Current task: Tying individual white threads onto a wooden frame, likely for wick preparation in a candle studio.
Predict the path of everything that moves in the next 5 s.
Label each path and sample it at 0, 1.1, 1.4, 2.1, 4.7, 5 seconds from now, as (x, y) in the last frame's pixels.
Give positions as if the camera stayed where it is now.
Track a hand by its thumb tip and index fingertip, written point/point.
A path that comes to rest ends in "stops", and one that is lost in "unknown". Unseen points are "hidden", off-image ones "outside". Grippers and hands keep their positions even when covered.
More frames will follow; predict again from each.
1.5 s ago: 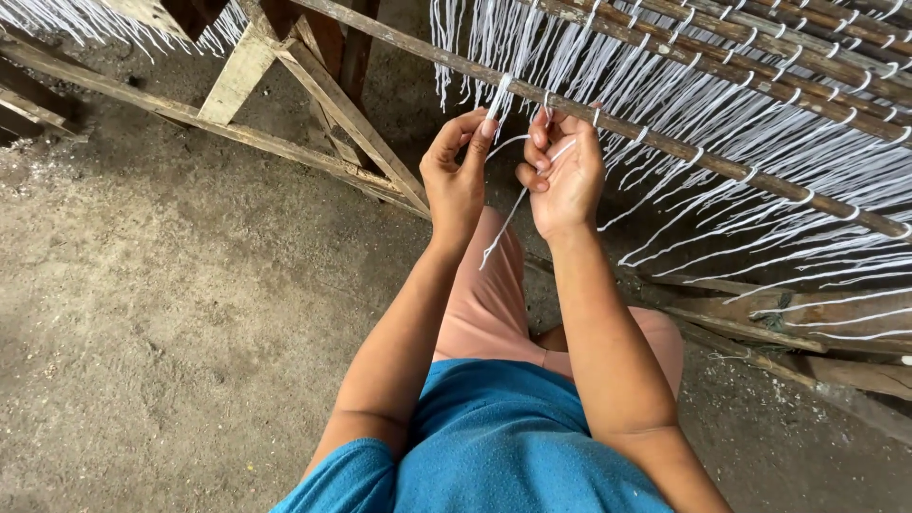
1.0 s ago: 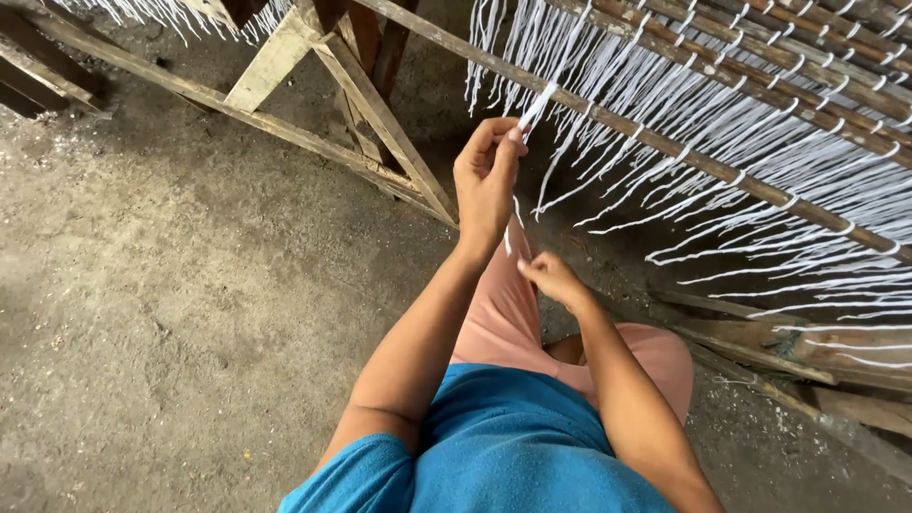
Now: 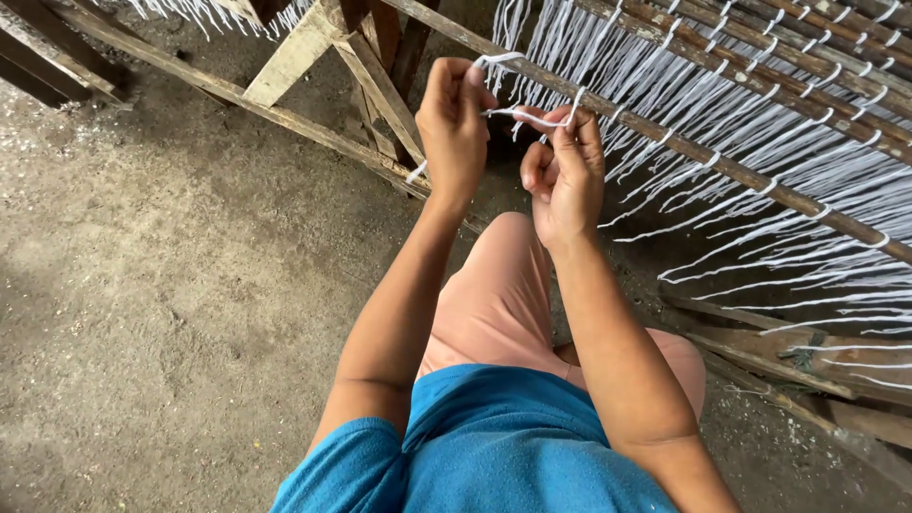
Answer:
bundle of white threads: (487, 63) (485, 76) (476, 77) (457, 62) hidden hidden
left hand: (477, 74)/(483, 86) (481, 96)/(485, 112) (464, 99)/(474, 104) (438, 85)/(447, 87) unknown
right hand: (559, 120)/(552, 131) (528, 154)/(511, 169) (499, 232)/(503, 239) (522, 104)/(505, 108) outside unknown

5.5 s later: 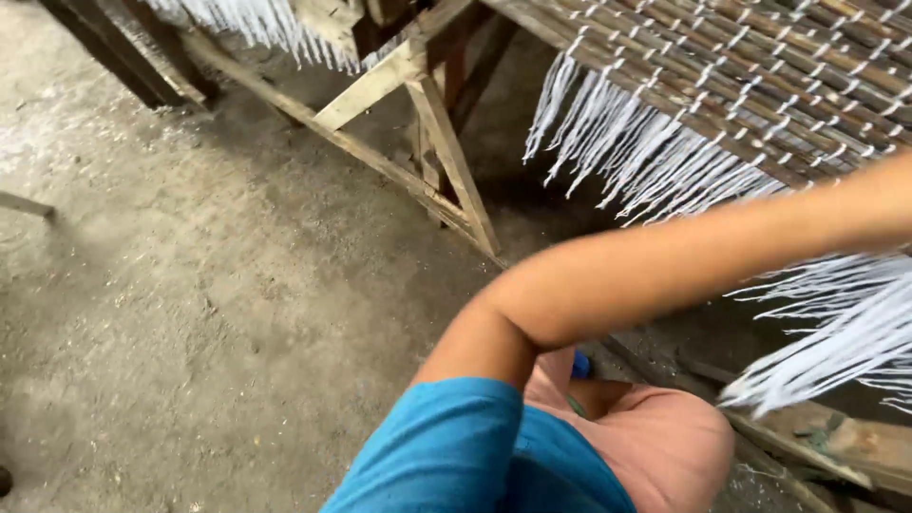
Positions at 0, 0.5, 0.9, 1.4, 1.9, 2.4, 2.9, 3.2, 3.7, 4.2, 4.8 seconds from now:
wooden rod: hidden (662, 167) (654, 207) (747, 286) stops
bundle of white threads: hidden (779, 281) (700, 244) (692, 254) (687, 254) (667, 242) (667, 245) (663, 242) (663, 244) (661, 247) (671, 244)

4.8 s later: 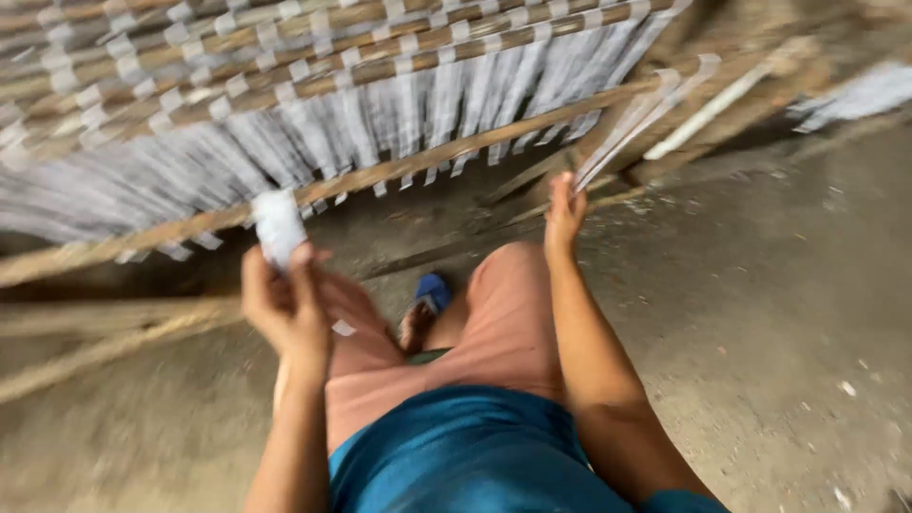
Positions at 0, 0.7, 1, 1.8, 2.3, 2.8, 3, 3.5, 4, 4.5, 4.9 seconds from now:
left hand: (303, 250)/(298, 252) (298, 246)/(306, 247) (298, 242)/(301, 250) (293, 238)/(296, 253) (295, 240)/(299, 258) (294, 242)/(299, 260) (287, 246)/(291, 253) (293, 238)/(299, 242) (280, 236)/(302, 231) (286, 241)/(296, 227) (303, 246)/(312, 240)
right hand: (563, 172)/(552, 179) (335, 207)/(331, 205) (300, 217)/(304, 208) (591, 114)/(572, 137) (566, 128)/(547, 165) (608, 105)/(578, 137) (586, 123)/(539, 150) (367, 245)/(363, 257) (339, 197)/(339, 203) (307, 201)/(308, 205) (319, 199)/(316, 195)

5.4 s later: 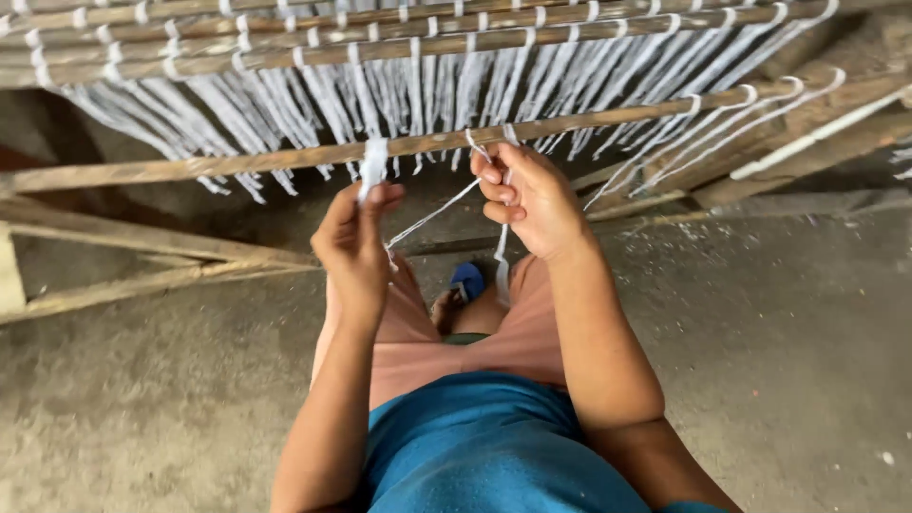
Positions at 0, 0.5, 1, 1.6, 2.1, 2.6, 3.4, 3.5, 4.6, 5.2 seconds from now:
bundle of white threads: (373, 168) (372, 175) (373, 176) (373, 173) (371, 170) (307, 163) (316, 172) (314, 171) (277, 185) (277, 183)
left hand: (377, 188)/(389, 184) (377, 192)/(388, 192) (381, 193)/(392, 194) (372, 196)/(378, 189) (367, 192)/(376, 190) (305, 175)/(316, 176) (320, 184)/(327, 185) (318, 185)/(326, 185) (281, 208)/(286, 198) (281, 213)/(290, 201)
right hand: (504, 143)/(485, 159) (600, 127)/(580, 145) (616, 120)/(561, 153) (409, 202)/(400, 189) (414, 174)/(413, 162) (459, 139)/(439, 147) (491, 169)/(461, 193) (457, 203)/(452, 219) (298, 182)/(296, 178) (306, 183)/(301, 176)

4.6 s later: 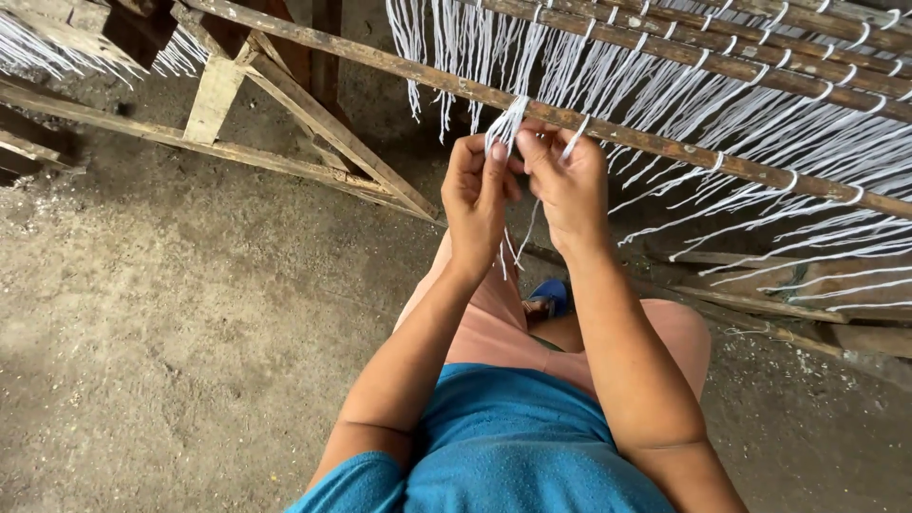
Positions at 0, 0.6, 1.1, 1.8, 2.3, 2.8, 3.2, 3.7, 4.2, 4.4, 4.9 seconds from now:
bundle of white threads: (504, 128) (505, 127) (501, 123) (502, 123) (502, 129) (432, 102) (408, 75) (410, 81) (405, 82) stops
left hand: (498, 149)/(503, 143) (494, 154)/(504, 147) (496, 140)/(503, 138) (495, 147)/(504, 149) (488, 156)/(491, 153) (423, 125)/(431, 129) (399, 86)/(411, 92) (410, 100)/(422, 105) (396, 110)/(401, 100) (386, 108)/(400, 101) (379, 105)/(384, 103)
right hand: (524, 134)/(520, 130) (520, 138)/(518, 130) (589, 139)/(549, 147) (576, 179)/(539, 193) (505, 171)/(499, 174) (459, 123)/(461, 100) (492, 104)/(488, 108) (532, 104)/(499, 116) (472, 194)/(470, 208) (477, 239)/(493, 241) (401, 102)/(397, 101)

